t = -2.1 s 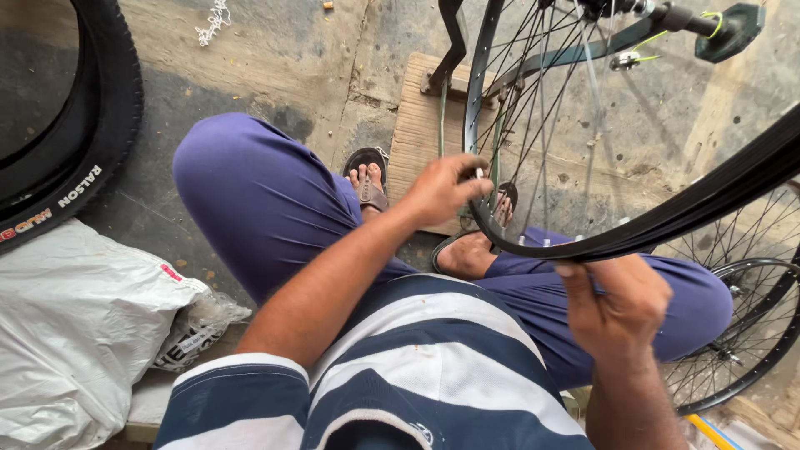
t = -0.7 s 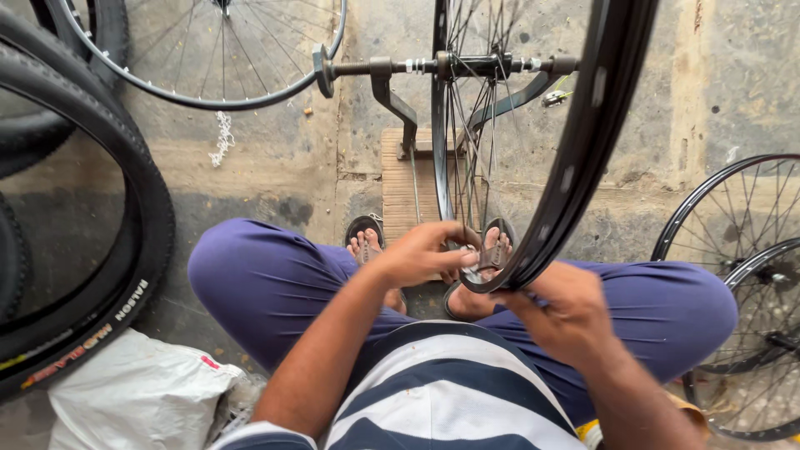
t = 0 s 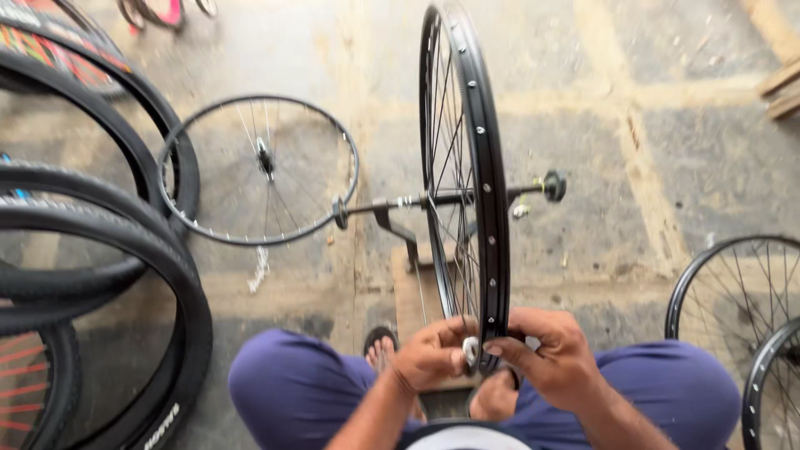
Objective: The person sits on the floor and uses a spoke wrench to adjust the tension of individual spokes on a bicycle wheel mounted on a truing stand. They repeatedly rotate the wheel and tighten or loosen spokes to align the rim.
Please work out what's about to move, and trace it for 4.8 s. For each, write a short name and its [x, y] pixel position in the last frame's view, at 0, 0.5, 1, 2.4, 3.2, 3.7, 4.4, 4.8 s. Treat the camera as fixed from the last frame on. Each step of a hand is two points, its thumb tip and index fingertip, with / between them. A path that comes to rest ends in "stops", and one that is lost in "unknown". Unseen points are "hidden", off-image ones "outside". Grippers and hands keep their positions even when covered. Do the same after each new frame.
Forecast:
black spoked bicycle wheel: [465, 194] [455, 196] [465, 197] [519, 271] [520, 270] [507, 260] [508, 258] [515, 257]
small round metal spoke wrench: [471, 351] [450, 326] hidden [498, 345] [503, 347] [497, 323] [497, 336] [488, 337]
left hand: [465, 356]/[479, 337] [460, 335]/[454, 317] [481, 337]/[470, 318] [471, 386]/[468, 367] [468, 385]/[467, 365] [477, 391]/[475, 370] [477, 317]/[471, 308] [475, 314]/[469, 307]
right hand: [492, 350]/[492, 338] [462, 334]/[464, 321] [465, 333]/[467, 322] [487, 339]/[488, 344] [482, 327]/[483, 343] [495, 319]/[491, 313] [503, 334]/[491, 324] [490, 331]/[483, 334]

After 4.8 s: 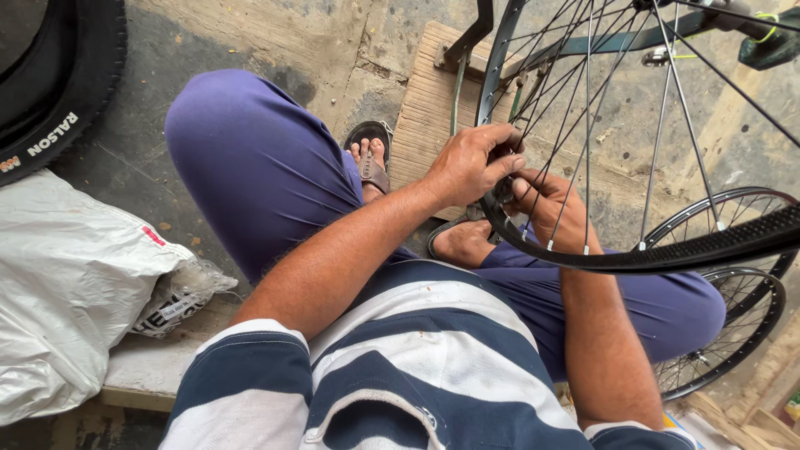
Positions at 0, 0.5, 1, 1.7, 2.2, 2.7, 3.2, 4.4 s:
black spoked bicycle wheel: [625, 112] [628, 111] [624, 115] [635, 102] [642, 106] [638, 105] [643, 107] [626, 116]
small round metal spoke wrench: [510, 188] [504, 191] [510, 187] [517, 199] [523, 209] [504, 198] [527, 179] [513, 189]
left hand: [521, 160]/[516, 147] [519, 160]/[512, 154] [513, 193]/[503, 166] [528, 198]/[504, 172] [532, 222]/[528, 203] [505, 141]/[502, 124] [518, 159]/[513, 151] [520, 158]/[517, 154]
right hand: [518, 184]/[505, 182] [511, 188]/[509, 180] [508, 218]/[524, 200] [505, 225]/[507, 223] [545, 231]/[542, 219] [513, 193]/[508, 188] [530, 174]/[529, 157] [518, 187]/[518, 172]

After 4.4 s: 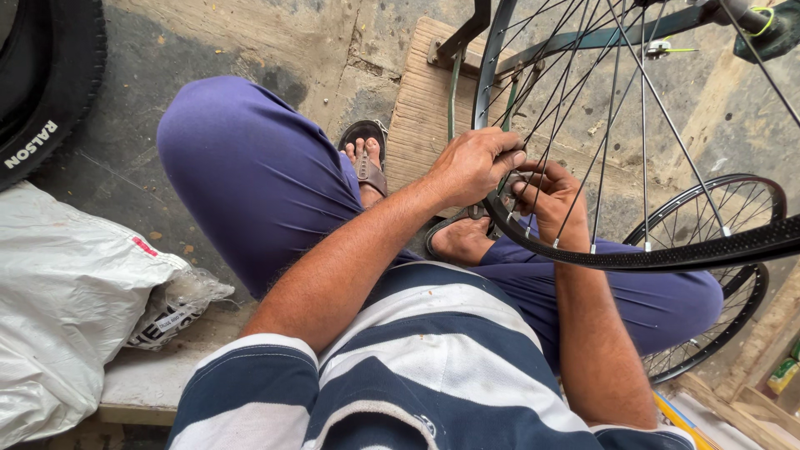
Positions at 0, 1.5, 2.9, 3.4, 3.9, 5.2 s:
black spoked bicycle wheel: [625, 112] [677, 50] [641, 102] [648, 113] [665, 116] [577, 104]
small round metal spoke wrench: [512, 186] [508, 184] [491, 165] [510, 198] [526, 215] [475, 162]
left hand: [521, 156]/[517, 152] [530, 193]/[506, 169] [509, 173]/[505, 159] [504, 203]/[524, 186] [513, 208]/[541, 202] [491, 200]/[490, 183]
right hand: [517, 184]/[516, 169] [507, 220]/[507, 217] [531, 244]/[536, 239] [549, 247]/[563, 239] [572, 255]/[585, 250] [475, 157]/[477, 141]

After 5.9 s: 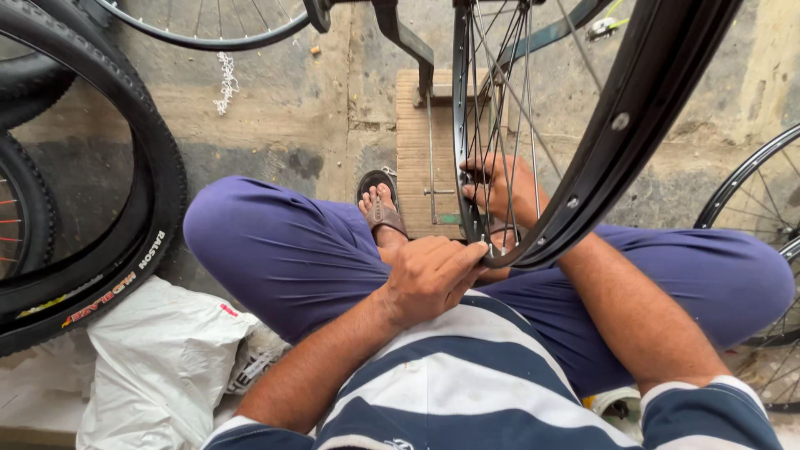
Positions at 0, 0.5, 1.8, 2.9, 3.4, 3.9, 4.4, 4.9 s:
black spoked bicycle wheel: [562, 106] [566, 110] [566, 112] [578, 97] [581, 92] [581, 68] [570, 98] [576, 83]
small round metal spoke wrench: [472, 179] [492, 142] [510, 145] [496, 198] [500, 203] [502, 207] [480, 189] [496, 201]
left hand: [483, 267]/[481, 247] [519, 286]/[499, 247] [480, 265]/[473, 243] [490, 179]/[494, 165] [504, 216]/[499, 195] [492, 195]/[503, 182] [492, 190]/[484, 180] [507, 210]/[493, 201]
right hand: [464, 188]/[464, 166] [494, 141]/[495, 128] [515, 141]/[516, 130] [489, 203]/[495, 185] [502, 238]/[506, 218] [496, 238]/[499, 230] [497, 250]/[502, 249] [500, 244]/[501, 232]

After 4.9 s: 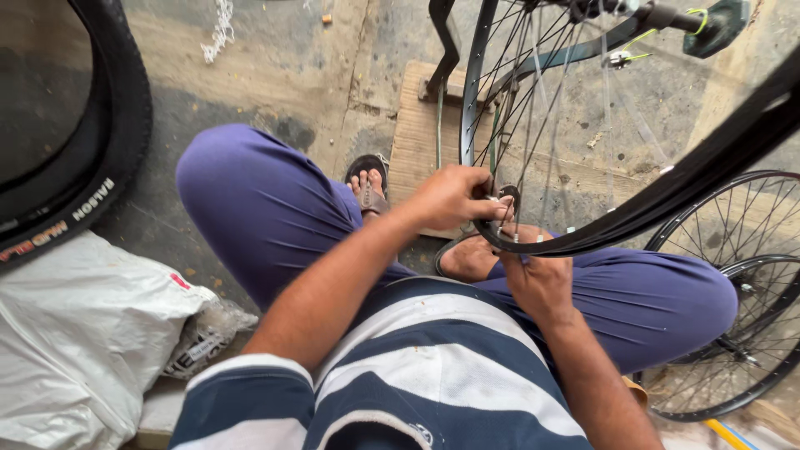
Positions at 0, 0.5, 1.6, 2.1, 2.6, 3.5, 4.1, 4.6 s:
black spoked bicycle wheel: [600, 100] [609, 99] [594, 126] [595, 114] [603, 106] [598, 118] [589, 126] [579, 133]
small round metal spoke wrench: [496, 201] [533, 225] [489, 200] [488, 192] [495, 203] [481, 197] [530, 163] [527, 165]
left hand: [508, 211]/[492, 202] [513, 226]/[544, 205] [498, 176]/[487, 132] [500, 174]/[487, 129] [492, 161]/[484, 114] [487, 152]/[480, 115] [490, 250]/[491, 233] [470, 247]/[476, 225]
right hand: [501, 242]/[503, 231] [559, 254]/[558, 244] [489, 200]/[490, 185] [477, 192]/[489, 190] [500, 200]/[493, 184] [473, 205]/[473, 192] [521, 165]/[535, 147] [517, 165]/[531, 146]

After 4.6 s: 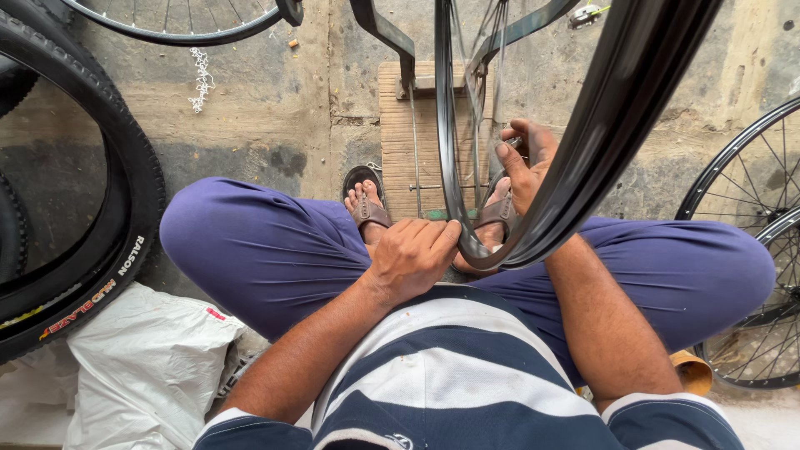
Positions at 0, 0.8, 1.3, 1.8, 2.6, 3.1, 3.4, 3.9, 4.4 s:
black spoked bicycle wheel: [544, 106] [544, 108] [543, 108] [543, 108] [543, 108] [542, 108] [542, 103] [547, 97] [559, 97]
small round metal spoke wrench: [511, 145] [507, 145] [508, 145] [504, 145] [506, 144] [504, 146] [508, 144] [504, 141] [498, 153]
left hand: [456, 245]/[457, 223] [458, 244]/[457, 222] [433, 211]/[434, 202] [434, 187]/[431, 177] [430, 178]/[434, 177] [480, 249]/[467, 224] [460, 241]/[456, 228] [457, 239]/[457, 224] [478, 261]/[467, 237]

